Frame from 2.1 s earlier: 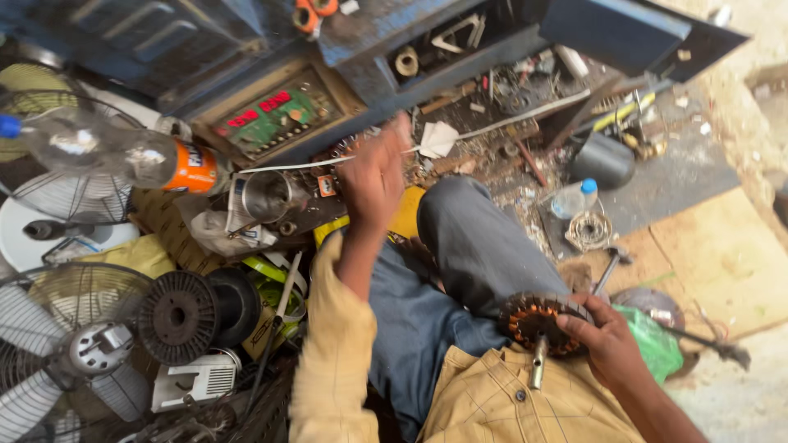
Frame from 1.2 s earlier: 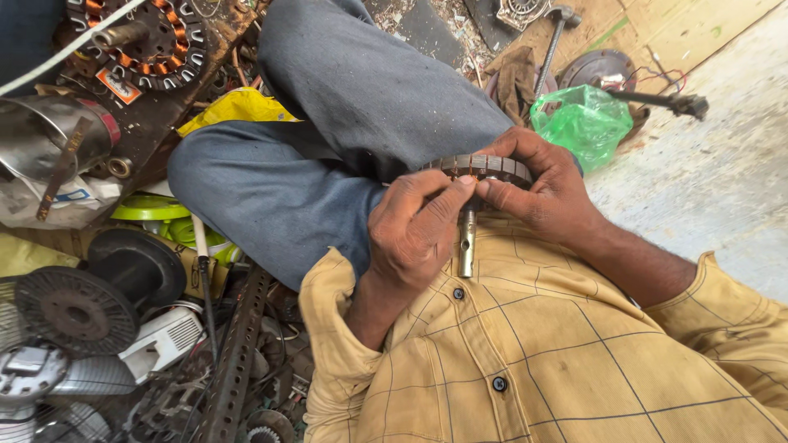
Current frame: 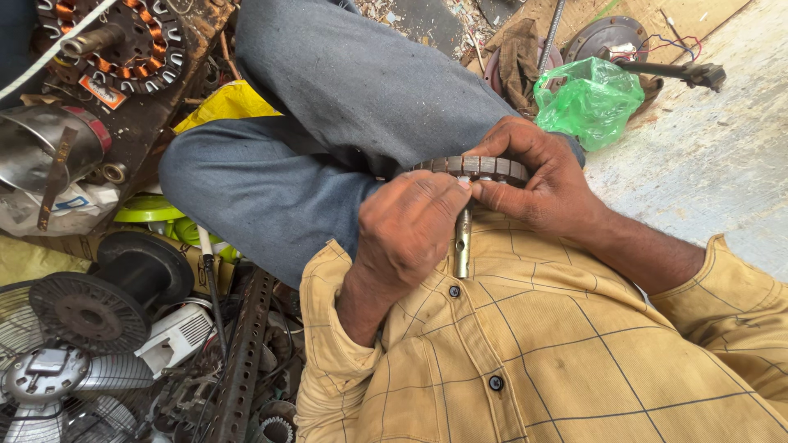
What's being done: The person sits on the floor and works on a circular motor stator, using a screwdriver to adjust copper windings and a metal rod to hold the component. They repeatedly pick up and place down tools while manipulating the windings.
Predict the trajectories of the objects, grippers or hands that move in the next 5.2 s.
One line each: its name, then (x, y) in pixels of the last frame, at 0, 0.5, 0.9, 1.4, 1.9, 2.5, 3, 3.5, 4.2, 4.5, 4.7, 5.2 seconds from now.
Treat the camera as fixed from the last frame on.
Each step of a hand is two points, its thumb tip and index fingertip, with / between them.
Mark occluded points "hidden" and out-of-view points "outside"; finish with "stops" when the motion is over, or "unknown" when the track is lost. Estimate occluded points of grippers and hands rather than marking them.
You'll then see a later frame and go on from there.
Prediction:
copper-wound motor stator with shaft: (473, 177) (471, 179) (475, 174) (477, 206) (458, 168) (470, 181) (457, 172) (470, 169) (469, 168) (466, 169) (474, 165) (477, 166)
left hand: (461, 199)/(465, 182) (466, 212)/(465, 189) (469, 198)/(467, 184) (466, 223)/(444, 187) (435, 185)/(437, 163) (425, 187)/(427, 163) (438, 183)/(435, 164) (452, 181)/(440, 149) (449, 182)/(450, 167) (436, 185)/(430, 179) (444, 177)/(437, 173) (457, 120)/(446, 94)
right hand: (473, 192)/(473, 167) (472, 196)/(473, 170) (478, 198)/(473, 168) (477, 230)/(483, 187) (466, 182)/(470, 145) (490, 197)/(484, 155) (473, 189)/(459, 159) (476, 185)/(474, 160) (483, 181)/(473, 155) (483, 185)/(472, 156) (479, 186)/(471, 158) (471, 190)/(469, 159)

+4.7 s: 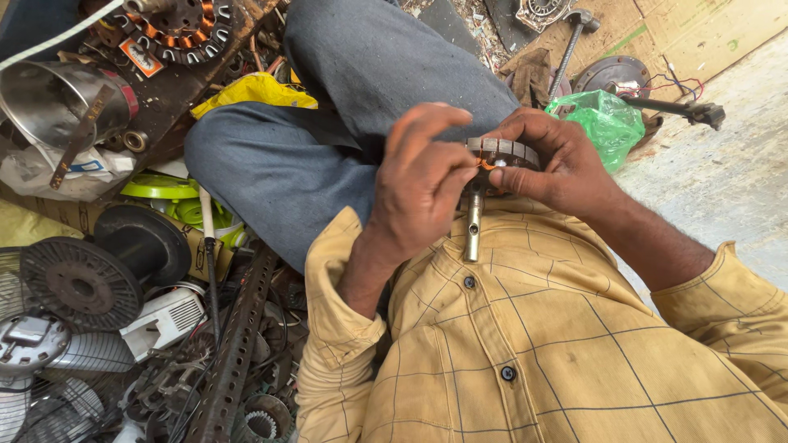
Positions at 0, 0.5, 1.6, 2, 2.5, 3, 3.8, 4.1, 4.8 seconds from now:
copper-wound motor stator with shaft: (492, 160) (495, 161) (474, 164) (455, 170) (466, 153) (470, 151) (480, 150) stops
left hand: (469, 165)/(462, 161) (484, 113)/(475, 87) (367, 198)/(363, 180) outside outside outside (460, 181)/(459, 168) (456, 156)/(450, 138) (459, 171)/(467, 157)
right hand: (496, 180)/(490, 153) (489, 184)/(488, 154) (468, 158)/(467, 125) (454, 169)/(450, 134) (466, 154)/(466, 128) (473, 150)/(469, 122) (483, 168)/(482, 128) (479, 172)/(471, 130) (487, 163)/(473, 127)

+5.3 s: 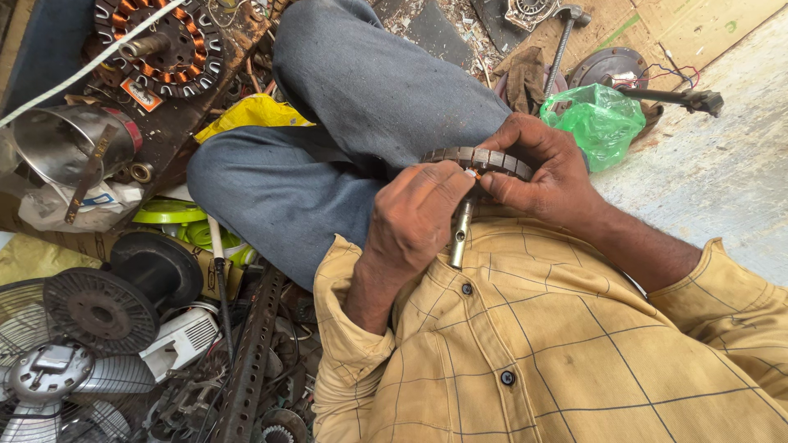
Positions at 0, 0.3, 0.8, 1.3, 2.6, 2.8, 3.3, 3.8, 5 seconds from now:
copper-wound motor stator with shaft: (479, 167) (477, 169) (473, 167) (478, 169) (492, 188) (501, 168) (496, 177) (487, 169) (487, 175)
left hand: (458, 189)/(467, 171) (465, 199)/(470, 175) (475, 195)/(472, 178) (461, 206)/(459, 190) (409, 118)/(493, 126) (449, 189)/(451, 159) (463, 173)/(477, 159) (456, 179)/(476, 168) (459, 198)/(474, 184)
right hand: (486, 182)/(485, 160) (485, 186)/(482, 164) (480, 185)/(482, 162) (496, 179)/(494, 157) (498, 206)/(501, 164) (499, 177)/(510, 142) (514, 168)/(505, 147) (498, 179)/(504, 161) (496, 188)/(498, 169)

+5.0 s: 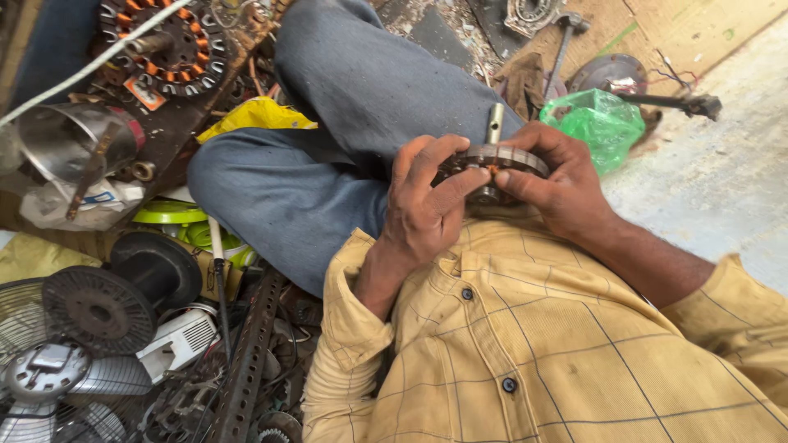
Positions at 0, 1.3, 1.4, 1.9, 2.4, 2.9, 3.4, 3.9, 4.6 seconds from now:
copper-wound motor stator with shaft: (491, 167) (492, 174) (489, 178) (492, 172) (490, 177) (487, 180) (485, 182) (501, 181) (491, 186)
small white insulation paper piece: hidden (474, 194) (473, 195) (466, 174) (485, 180) (486, 185) (485, 188) hidden hidden
left hand: (463, 189)/(479, 176) (465, 203)/(464, 196) (465, 201)/(464, 195) (457, 183)/(457, 172) (475, 196)/(482, 183) (476, 198)/(483, 187) (478, 209)/(486, 188) (489, 201)/(491, 185) (477, 194)/(470, 171)
right hand: (500, 180)/(502, 162) (504, 197)/(482, 167) (502, 198)/(481, 168) (498, 193)/(487, 149) (498, 196)/(499, 168) (492, 199)/(492, 178) (491, 202)/(489, 179) (498, 202)/(495, 177) (491, 198)/(494, 175)

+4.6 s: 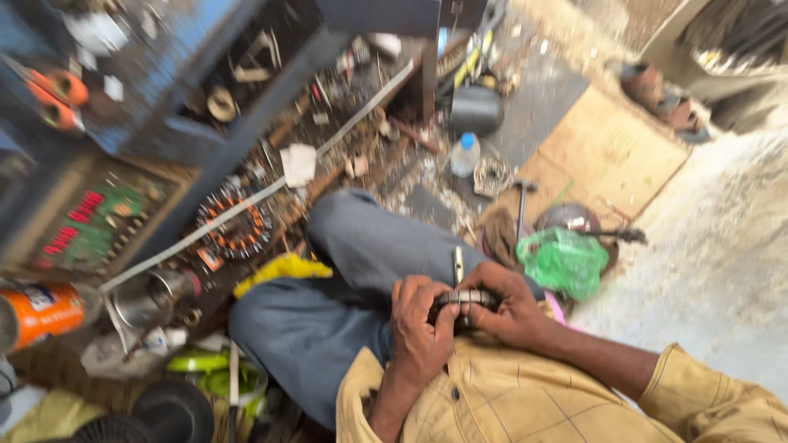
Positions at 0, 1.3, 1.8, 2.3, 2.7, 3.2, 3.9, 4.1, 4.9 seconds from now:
copper-wound motor stator with shaft: (464, 303) (472, 287) (458, 298) stops
left hand: (453, 308)/(445, 291) (450, 301)/(451, 287) (439, 305)/(448, 293) (431, 306)/(446, 298) (432, 307)/(440, 298) (438, 306)/(441, 292) (436, 305)/(442, 295) (441, 303)/(446, 299) (224, 167)/(170, 130)
right hand: (466, 313)/(467, 296) (466, 299)/(468, 277) (467, 314)/(457, 282) (468, 307)/(468, 291) (472, 305)/(471, 289) (472, 302)/(470, 286) (468, 306)/(464, 290) (466, 309)/(461, 291) (474, 291)/(473, 278)

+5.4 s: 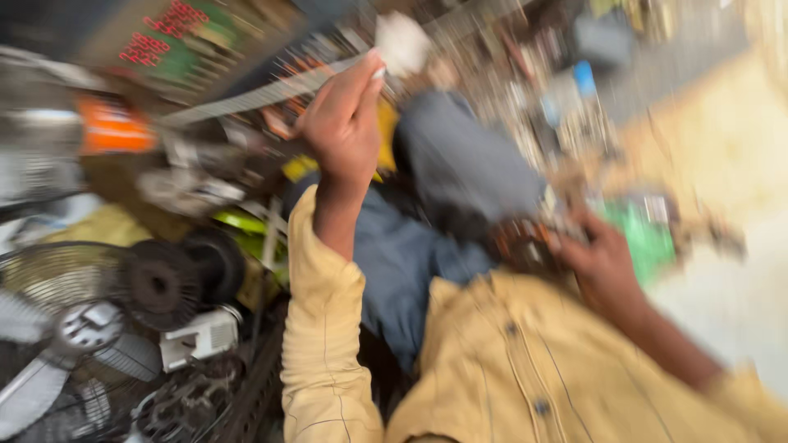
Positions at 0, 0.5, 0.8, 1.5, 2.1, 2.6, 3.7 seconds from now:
copper-wound motor stator with shaft: (534, 244) (544, 237) (543, 233) (544, 233) (547, 232) (545, 232) (551, 239)
small white insulation paper piece: (379, 74) (437, 128) (470, 158) (542, 226) (545, 233) (548, 231) (548, 240)
left hand: (376, 85)/(377, 66) (479, 187)/(484, 171) (477, 192)/(477, 190) (534, 233)/(544, 222) (528, 241)/(541, 233) (538, 247)/(547, 233) (546, 242)/(538, 215)

